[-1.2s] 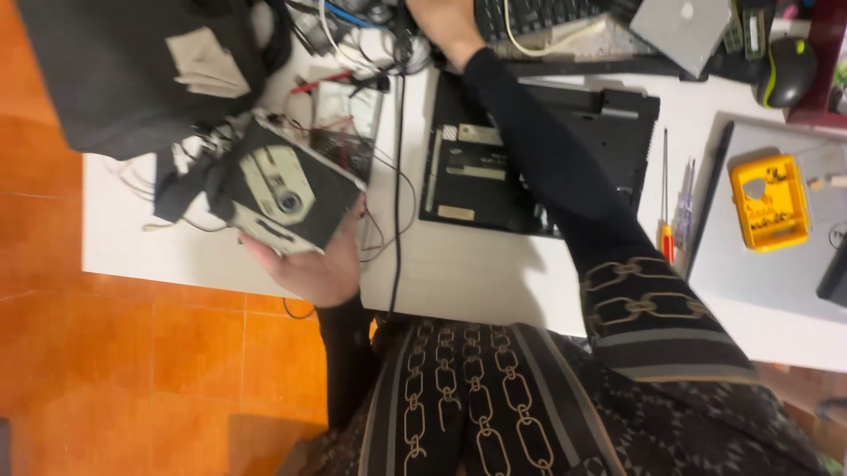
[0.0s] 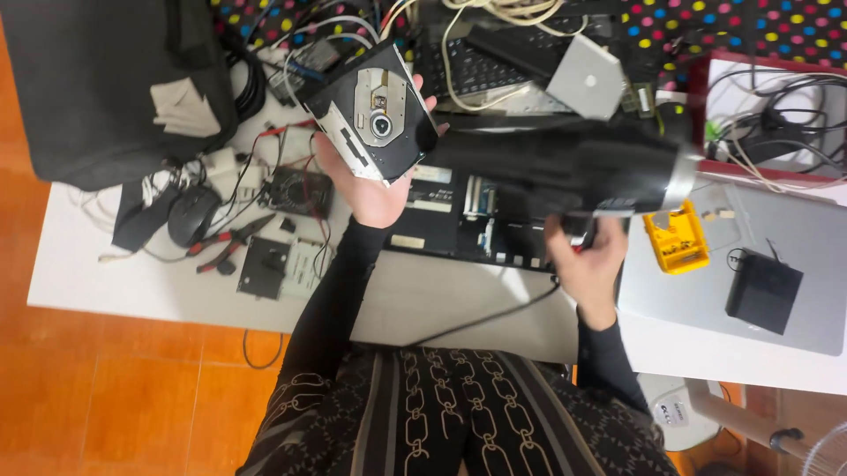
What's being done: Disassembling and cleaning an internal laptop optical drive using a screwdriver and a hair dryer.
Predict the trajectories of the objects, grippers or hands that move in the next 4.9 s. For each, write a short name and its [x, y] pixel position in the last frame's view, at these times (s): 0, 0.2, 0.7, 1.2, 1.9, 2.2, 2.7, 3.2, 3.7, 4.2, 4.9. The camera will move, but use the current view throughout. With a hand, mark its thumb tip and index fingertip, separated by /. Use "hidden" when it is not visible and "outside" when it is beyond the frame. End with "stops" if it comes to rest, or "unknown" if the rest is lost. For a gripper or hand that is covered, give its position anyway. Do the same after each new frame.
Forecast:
black and silver optical drive: [372, 115] [420, 100] [454, 118] [461, 152] [469, 168] [475, 174] [471, 177] [463, 171] [457, 167] [472, 176] [469, 182]
black hair dryer: [582, 169] [590, 201] [616, 213] [595, 213] [585, 232] [599, 233] [623, 223] [617, 217] [614, 230] [637, 220] [612, 235]
left hand: [310, 132]/[375, 71] [370, 126]/[421, 58] [405, 133]/[460, 75] [417, 154]/[462, 107] [431, 156]/[478, 116] [437, 160]/[491, 124] [429, 175]/[473, 151] [419, 175]/[454, 148] [412, 168]/[453, 136] [425, 170]/[476, 141] [439, 185]/[476, 170]
right hand: [553, 219]/[566, 213] [558, 243]/[570, 236] [586, 251]/[602, 245] [570, 250]/[586, 245] [558, 261]/[570, 251] [564, 256]/[575, 248] [584, 246]/[595, 244] [581, 249]/[592, 247] [581, 261]/[590, 256] [595, 249]/[605, 248] [572, 260]/[579, 256]

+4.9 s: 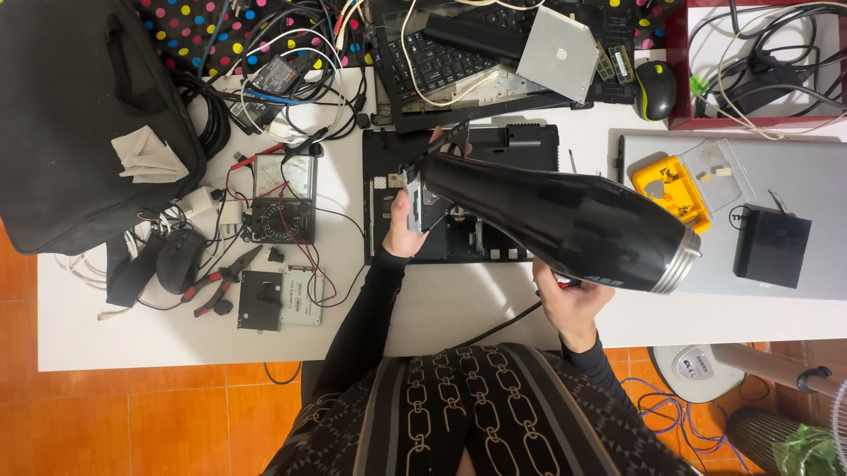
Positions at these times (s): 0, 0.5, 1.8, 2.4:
black and silver optical drive: [430, 185] [418, 171] [416, 176] [423, 179]
black hair dryer: [576, 226] [567, 225] [588, 204] [574, 228]
left hand: [398, 194]/[436, 170] [380, 174]/[420, 120] [363, 173]/[409, 133] [389, 182]/[433, 129]
right hand: [539, 257]/[545, 252] [539, 257]/[551, 249] [554, 239]/[566, 231] [540, 257]/[560, 239]

